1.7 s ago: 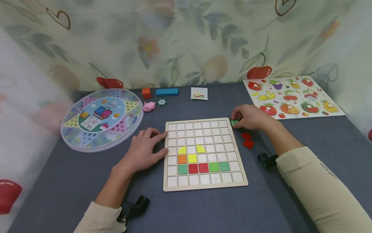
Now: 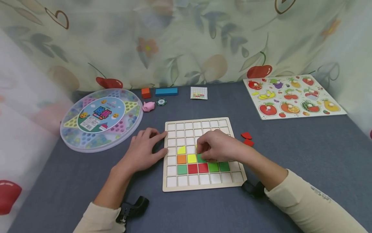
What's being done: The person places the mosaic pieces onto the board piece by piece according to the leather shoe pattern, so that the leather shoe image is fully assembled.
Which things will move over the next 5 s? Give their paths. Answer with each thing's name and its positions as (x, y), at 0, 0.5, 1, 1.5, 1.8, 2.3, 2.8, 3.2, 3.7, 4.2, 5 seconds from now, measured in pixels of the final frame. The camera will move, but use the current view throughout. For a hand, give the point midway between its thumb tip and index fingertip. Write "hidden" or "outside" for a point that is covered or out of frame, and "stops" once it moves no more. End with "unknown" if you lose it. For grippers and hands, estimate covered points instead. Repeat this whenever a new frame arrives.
red square mosaic tile: (249, 142) (249, 142) (249, 142) (249, 142) (249, 142) (248, 143) (250, 147) (239, 149) (221, 153) (212, 157) (212, 157)
right hand: (201, 155) (200, 157) (209, 151) (227, 147) (237, 145) (244, 144) (243, 149) (235, 148) (217, 151) (211, 154) (223, 144)

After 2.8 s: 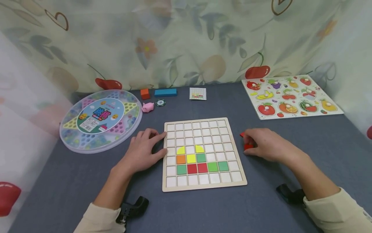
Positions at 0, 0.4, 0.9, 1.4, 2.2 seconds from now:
red square mosaic tile: (248, 146) (238, 149) (220, 153) (211, 156) (211, 157)
right hand: (242, 148) (234, 148) (216, 151) (210, 154) (222, 144)

